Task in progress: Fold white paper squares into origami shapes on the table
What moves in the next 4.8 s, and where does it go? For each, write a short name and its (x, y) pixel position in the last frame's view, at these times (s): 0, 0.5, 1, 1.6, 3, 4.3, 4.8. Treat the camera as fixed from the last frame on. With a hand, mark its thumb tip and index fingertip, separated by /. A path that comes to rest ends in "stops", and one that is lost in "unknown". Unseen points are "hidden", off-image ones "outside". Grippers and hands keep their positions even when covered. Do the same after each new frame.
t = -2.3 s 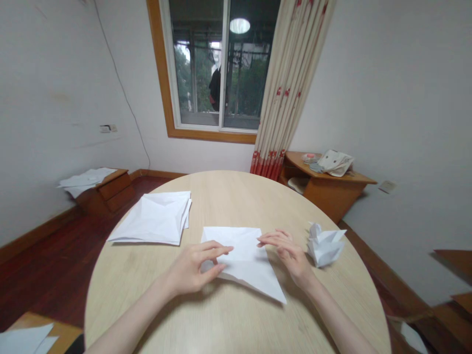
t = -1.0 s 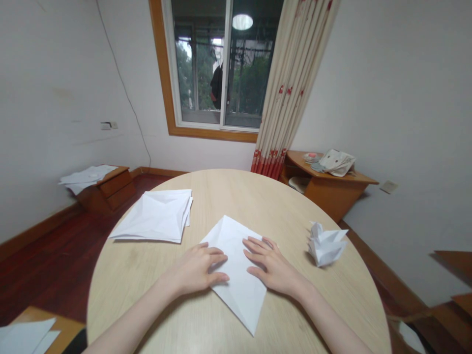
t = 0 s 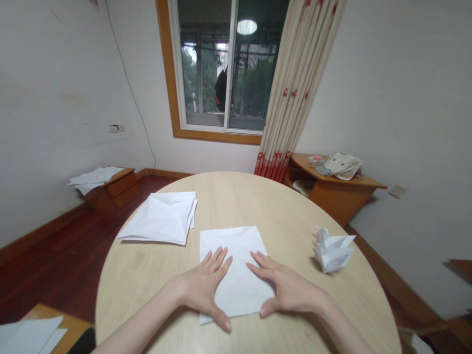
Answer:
white paper square: (235, 270) (238, 271) (240, 261) (244, 252) (240, 250) stops
left hand: (231, 334)/(234, 258) (220, 334)/(236, 264) (213, 293)/(231, 273) (220, 257)/(216, 261) (233, 253)/(232, 233) (228, 263)/(235, 245) (221, 259)/(234, 247)
right hand: (260, 320)/(247, 264) (270, 327)/(247, 267) (268, 292)/(254, 273) (267, 262)/(271, 269) (251, 253)/(246, 232) (245, 263)/(240, 244) (253, 266)/(246, 245)

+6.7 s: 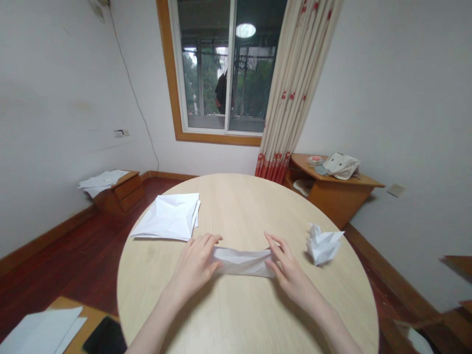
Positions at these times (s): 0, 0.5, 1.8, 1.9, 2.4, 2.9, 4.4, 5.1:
white paper square: (242, 262) (246, 272) (245, 278) (245, 279) (241, 279) (242, 280) (245, 282) (241, 282)
left hand: (216, 260)/(222, 243) (219, 272)/(222, 266) (215, 290)/(236, 265) (214, 294)/(236, 261) (196, 296)/(229, 257) (195, 293)/(232, 276) (205, 295)/(237, 295) (196, 286)/(227, 273)
right hand: (271, 256)/(264, 232) (276, 268)/(270, 247) (274, 279)/(266, 278) stops

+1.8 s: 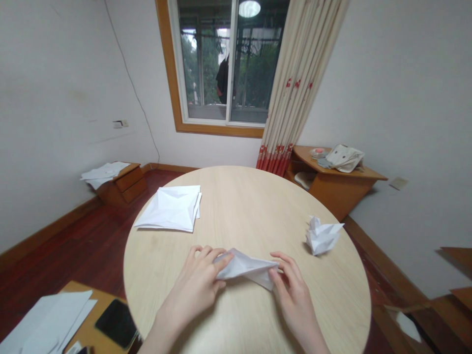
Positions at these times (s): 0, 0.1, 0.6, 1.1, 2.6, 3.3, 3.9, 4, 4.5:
left hand: (217, 278)/(238, 255) (216, 281)/(237, 251) (198, 283)/(231, 247) (198, 280)/(233, 265) (208, 282)/(238, 283) (199, 274)/(229, 262) (209, 263)/(228, 248) (211, 259)/(223, 236) (226, 259)/(230, 245)
right hand: (274, 268)/(266, 267) (274, 269)/(266, 268) (276, 270)/(267, 269) (274, 270)/(264, 270) (274, 269)/(267, 270) (275, 269)/(266, 270) (273, 268)/(265, 269) (271, 268)/(264, 266) (261, 267)/(253, 266)

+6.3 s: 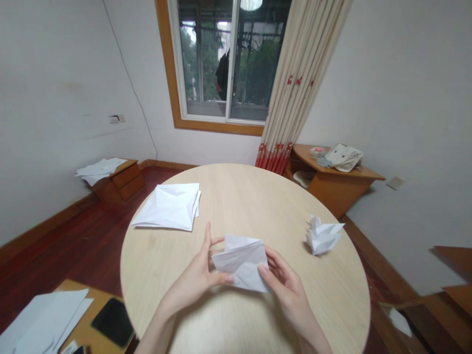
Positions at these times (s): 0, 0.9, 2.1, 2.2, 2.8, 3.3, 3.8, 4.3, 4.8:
white paper square: (243, 263) (244, 232) (237, 255) stops
left hand: (234, 276)/(207, 224) (227, 224)/(222, 222) (230, 246)/(238, 240) (232, 251)/(237, 239) (236, 272)/(240, 241) (235, 284)/(240, 238) (236, 281)/(241, 237) (237, 269)/(240, 232) (239, 270)/(234, 227)
right hand: (260, 264)/(253, 248) (262, 241)/(266, 214) (244, 255)/(233, 242) (244, 256)/(233, 242) (241, 269)/(235, 242) (240, 273)/(237, 242) (242, 270)/(238, 243) (243, 262)/(239, 246) (250, 250)/(245, 248)

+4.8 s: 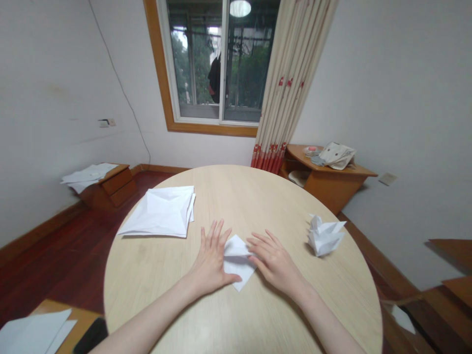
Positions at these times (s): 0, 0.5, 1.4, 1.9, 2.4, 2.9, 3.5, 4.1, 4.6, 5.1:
left hand: (239, 278)/(232, 231) (242, 279)/(236, 254) (241, 281)/(238, 242) (241, 282)/(237, 242) (240, 283)/(238, 246) (241, 282)/(239, 249) (241, 282)/(233, 248) (242, 282)/(230, 248) (237, 279)/(231, 247) (233, 277)/(235, 248)
right hand: (251, 256)/(245, 253) (255, 245)/(251, 246) (255, 248)/(250, 238) (257, 240)/(251, 235) (252, 249)/(244, 246) (251, 251)/(240, 249) (254, 251)/(249, 250) (253, 251)/(247, 246) (264, 258)/(248, 254) (265, 258)/(251, 254)

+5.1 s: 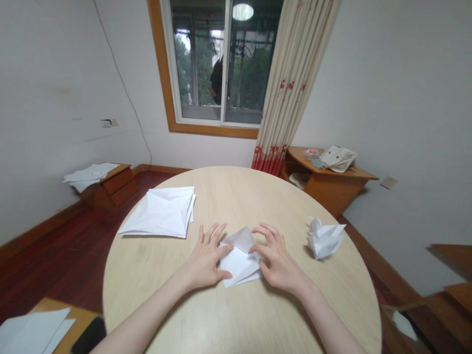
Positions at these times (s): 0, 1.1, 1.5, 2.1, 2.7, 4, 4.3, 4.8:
left hand: (231, 278)/(234, 249) (236, 272)/(233, 265) (238, 271)/(233, 262) (236, 267)/(232, 260) (226, 257)/(229, 252) (221, 252)/(234, 240) (223, 260)/(238, 244) (233, 258)/(235, 243)
right hand: (264, 260)/(250, 256) (257, 253)/(258, 258) (255, 254)/(255, 257) (248, 259)/(251, 257) (243, 258)/(246, 255) (256, 247)/(246, 231) (248, 255)/(235, 240) (242, 256)/(234, 241)

